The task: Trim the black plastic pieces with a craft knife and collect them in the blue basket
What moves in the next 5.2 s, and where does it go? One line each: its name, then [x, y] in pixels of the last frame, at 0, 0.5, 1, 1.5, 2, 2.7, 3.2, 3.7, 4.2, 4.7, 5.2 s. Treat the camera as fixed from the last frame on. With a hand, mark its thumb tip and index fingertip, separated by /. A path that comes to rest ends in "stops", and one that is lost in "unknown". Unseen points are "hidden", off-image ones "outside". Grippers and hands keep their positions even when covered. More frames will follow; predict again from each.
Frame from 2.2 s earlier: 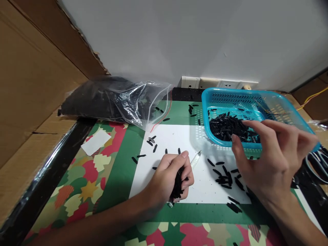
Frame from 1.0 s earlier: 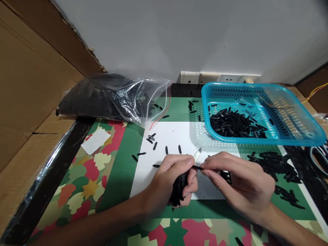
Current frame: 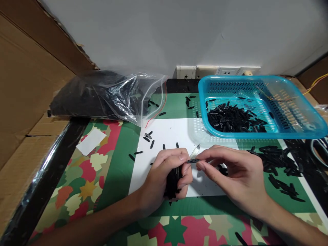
bunch of black plastic pieces: [173, 182] [173, 184] [172, 182] [172, 181] [172, 188] [172, 188] [173, 185] [173, 189] [179, 195] [178, 190] [175, 186]
small black plastic piece: hidden hidden hidden hidden hidden hidden hidden hidden [188, 170] [194, 162] [202, 159]
left hand: [188, 154]/[183, 173] [189, 156]/[183, 173] [189, 155]/[184, 172] [187, 155]/[184, 174] [193, 160]/[183, 176] [193, 160]/[183, 175] [191, 159]/[184, 174] [186, 173]/[194, 184] [190, 179]/[198, 176] [192, 168]/[198, 173] [192, 154]/[189, 174]
right hand: [200, 164]/[197, 164] [199, 164]/[197, 164] [198, 164]/[197, 164] [198, 165]/[197, 164] [198, 167]/[197, 164] [198, 167]/[200, 167] [199, 169]/[200, 168] [250, 129]/[254, 116] [195, 175]/[192, 177] [202, 162]/[201, 170] [204, 156]/[203, 162]

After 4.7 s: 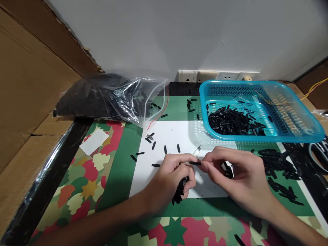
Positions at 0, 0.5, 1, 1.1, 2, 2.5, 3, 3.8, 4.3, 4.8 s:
bunch of black plastic pieces: [179, 191] [177, 186] [159, 163] [158, 162] [168, 175] [176, 182] stops
small black plastic piece: [195, 163] [203, 160] [211, 157] [209, 157] [191, 158] [193, 159] [193, 159] stops
left hand: [193, 168]/[198, 174] [193, 155]/[190, 174] [168, 140]/[163, 154] [164, 137]/[159, 153] [180, 146]/[173, 169] [190, 153]/[183, 175] stops
right hand: [203, 163]/[202, 171] [204, 157]/[204, 164] [211, 160]/[207, 160] [205, 162]/[201, 164] [199, 158]/[197, 164] [198, 161]/[197, 162] [200, 161]/[199, 166] [199, 159]/[197, 169] [198, 160]/[197, 167] [199, 159]/[195, 164]

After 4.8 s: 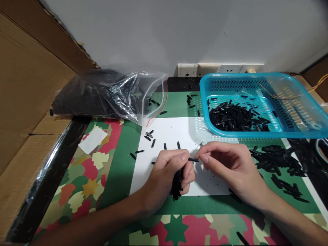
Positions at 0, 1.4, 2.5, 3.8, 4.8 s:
bunch of black plastic pieces: [177, 184] [178, 185] [178, 183] [178, 193] [177, 189]
left hand: [191, 151]/[183, 176] [190, 151]/[185, 177] [185, 147]/[191, 167] [194, 153]/[193, 176] [189, 152]/[191, 174]

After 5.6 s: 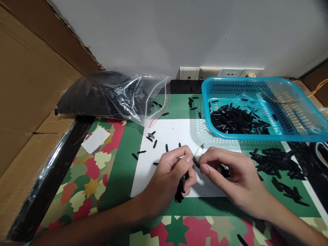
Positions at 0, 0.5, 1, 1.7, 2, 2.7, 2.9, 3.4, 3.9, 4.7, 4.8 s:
bunch of black plastic pieces: [180, 189] [184, 197] [184, 197] [184, 197] [184, 197] [184, 195] [184, 195] [184, 194] [184, 192] stops
small black plastic piece: [196, 163] [198, 167] [201, 168] [204, 172] [202, 172] [201, 168] [198, 164] [197, 163] [198, 166] [195, 166] [195, 168]
left hand: [195, 153]/[189, 171] [199, 159]/[196, 179] [200, 162]/[197, 182] [203, 169]/[196, 188] [204, 161]/[203, 180] [201, 160]/[197, 181] [198, 160]/[191, 181] [197, 157]/[195, 179] [197, 162]/[191, 182] [195, 160]/[190, 182] [194, 162]/[190, 184]
right hand: [201, 166]/[199, 173] [200, 167]/[199, 178] [203, 166]/[201, 179] [208, 175]/[218, 194] [206, 170]/[206, 179] [203, 162]/[204, 178] [199, 164]/[199, 176] [198, 161]/[195, 177] [197, 170]/[194, 178] [197, 168]/[204, 188] [194, 172]/[201, 187]

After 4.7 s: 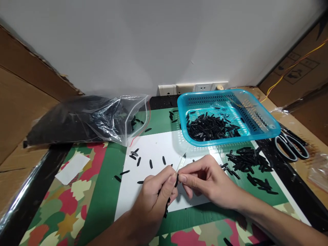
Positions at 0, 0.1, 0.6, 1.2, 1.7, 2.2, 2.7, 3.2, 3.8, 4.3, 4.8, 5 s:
bunch of black plastic pieces: [167, 208] [167, 209] [169, 204] [164, 201] [163, 206] [165, 206] [165, 209] [166, 209] [166, 209] [164, 205] [157, 189] [160, 191]
small black plastic piece: [177, 180] [177, 183] [177, 178] [173, 171] [176, 171] [178, 171] [180, 175] [177, 173] [180, 173] [177, 170] hidden hidden
left hand: [176, 175]/[174, 198] [175, 177]/[175, 200] [176, 173]/[173, 197] [172, 167]/[172, 186] [173, 167]/[170, 187] [173, 168]/[172, 188] [174, 170]/[172, 195] [174, 170]/[173, 194] [174, 171]/[172, 194] [169, 167]/[167, 189] [162, 158]/[167, 176] [164, 158]/[168, 176]
right hand: [175, 183]/[186, 202] [174, 187]/[184, 201] [176, 185]/[182, 190] [171, 181]/[177, 185] [178, 177]/[181, 183] [178, 175]/[178, 179] [183, 162]/[179, 166] [179, 174]/[178, 174] [186, 163]/[180, 163] [179, 172]/[176, 171] [209, 139]/[203, 140] [209, 147]/[201, 143]

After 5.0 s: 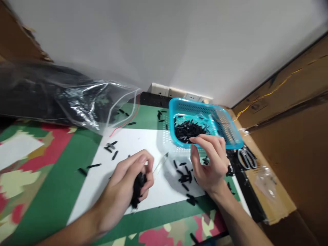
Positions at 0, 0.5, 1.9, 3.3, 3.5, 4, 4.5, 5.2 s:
bunch of black plastic pieces: [138, 189] [142, 199] [139, 207] [140, 211] [140, 211] [140, 210] [129, 192] [129, 198]
pale craft knife: [159, 165] [159, 165] [159, 165] [159, 165] [159, 165] [159, 165] [142, 200] [216, 155]
small black plastic piece: hidden hidden [160, 172] [160, 175] [159, 176] [159, 175] [144, 161] [146, 166]
left hand: [149, 154]/[149, 175] [153, 161]/[151, 183] [156, 166]/[150, 186] [156, 168]/[152, 189] [157, 168]/[152, 189] [156, 167]/[148, 193] [143, 152]/[134, 177] [144, 156]/[132, 183]
right hand: [194, 149]/[188, 144] [151, 196]/[147, 196] [162, 171]/[164, 178] [158, 179]/[160, 188] [158, 180]/[159, 190] [156, 182]/[159, 190] [158, 188]/[146, 192] [216, 164]/[218, 134]

